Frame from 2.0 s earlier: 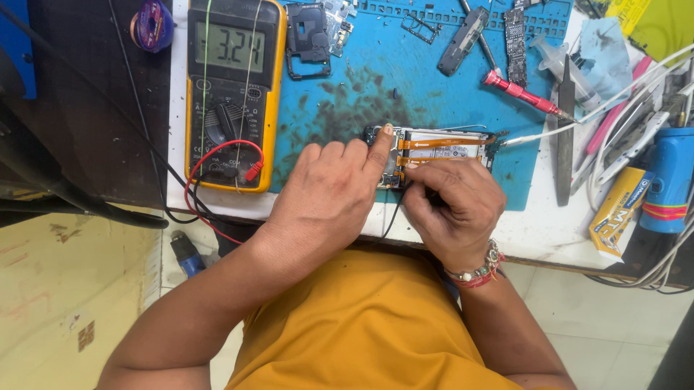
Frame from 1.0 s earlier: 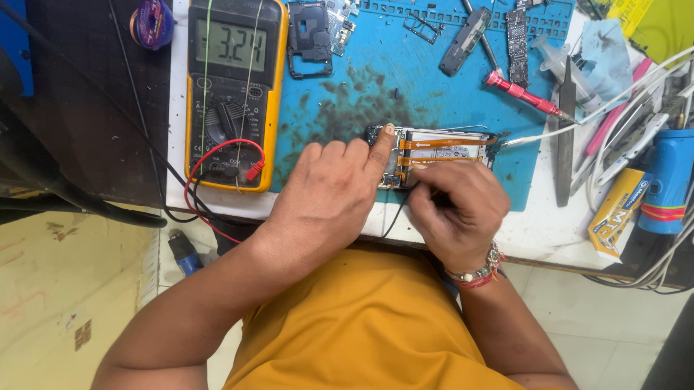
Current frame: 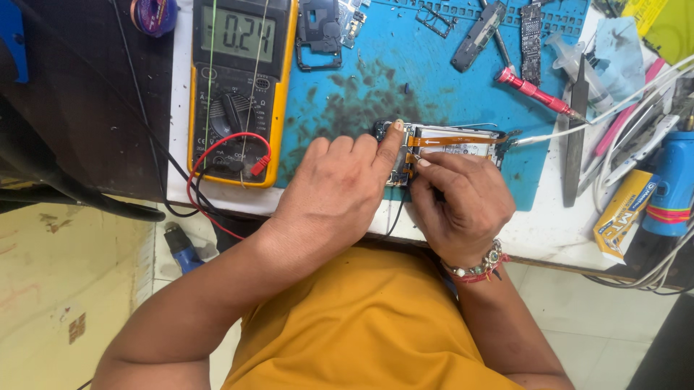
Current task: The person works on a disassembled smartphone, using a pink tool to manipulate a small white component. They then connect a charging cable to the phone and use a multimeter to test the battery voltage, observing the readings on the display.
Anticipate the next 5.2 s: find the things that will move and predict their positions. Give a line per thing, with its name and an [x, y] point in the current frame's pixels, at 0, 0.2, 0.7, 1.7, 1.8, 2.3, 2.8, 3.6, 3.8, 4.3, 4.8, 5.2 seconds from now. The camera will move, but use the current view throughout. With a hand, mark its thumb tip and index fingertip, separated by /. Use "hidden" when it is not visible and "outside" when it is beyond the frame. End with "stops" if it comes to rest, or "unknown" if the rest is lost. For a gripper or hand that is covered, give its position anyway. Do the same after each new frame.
right hand: [421, 170]/[423, 164] [420, 171]/[423, 165] [415, 175]/[418, 166] [409, 179]/[412, 168] [408, 179]/[411, 167] [410, 178]/[412, 167] [411, 177]/[412, 168] [422, 177]/[426, 169] [433, 171]/[437, 163] [428, 177]/[432, 171] stops

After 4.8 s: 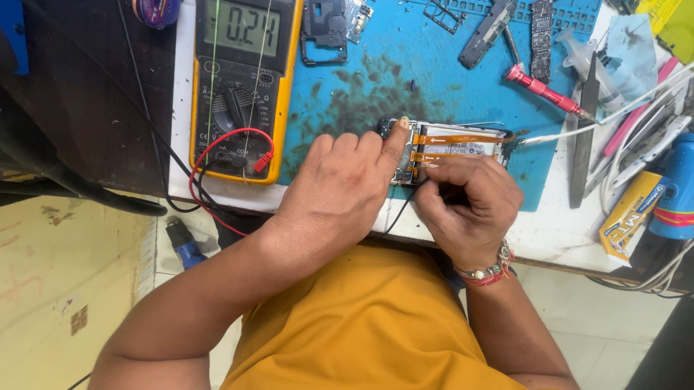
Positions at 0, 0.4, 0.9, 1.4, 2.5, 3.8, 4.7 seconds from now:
right hand: [430, 177]/[437, 172] [429, 177]/[434, 171] [429, 177]/[434, 171] [429, 177]/[434, 171] [430, 182]/[421, 173] [436, 187]/[427, 176] [430, 188]/[420, 173]

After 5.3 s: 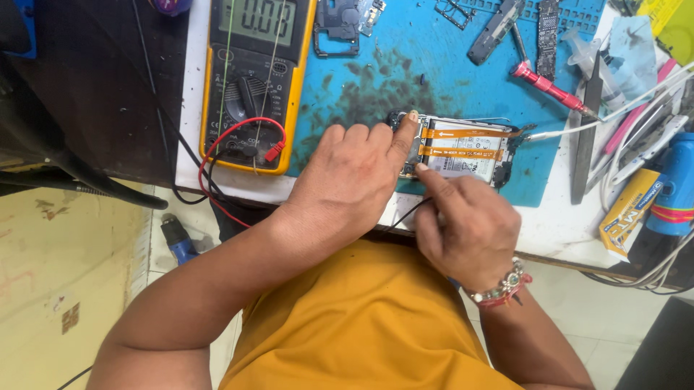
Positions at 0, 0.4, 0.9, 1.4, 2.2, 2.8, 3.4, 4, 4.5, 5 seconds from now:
black multimeter test lead: [418, 204] [416, 209] [410, 214] [423, 208] [422, 197] [406, 214] [419, 221] [426, 212] [432, 204] [422, 192]
right hand: [431, 198]/[421, 168] [420, 209]/[417, 162] [416, 210]/[418, 159] [432, 207]/[432, 162] [440, 194]/[440, 153] [411, 210]/[417, 157] [428, 218]/[433, 166] [412, 214]/[418, 157] [449, 192]/[449, 175] [442, 159]/[446, 154]

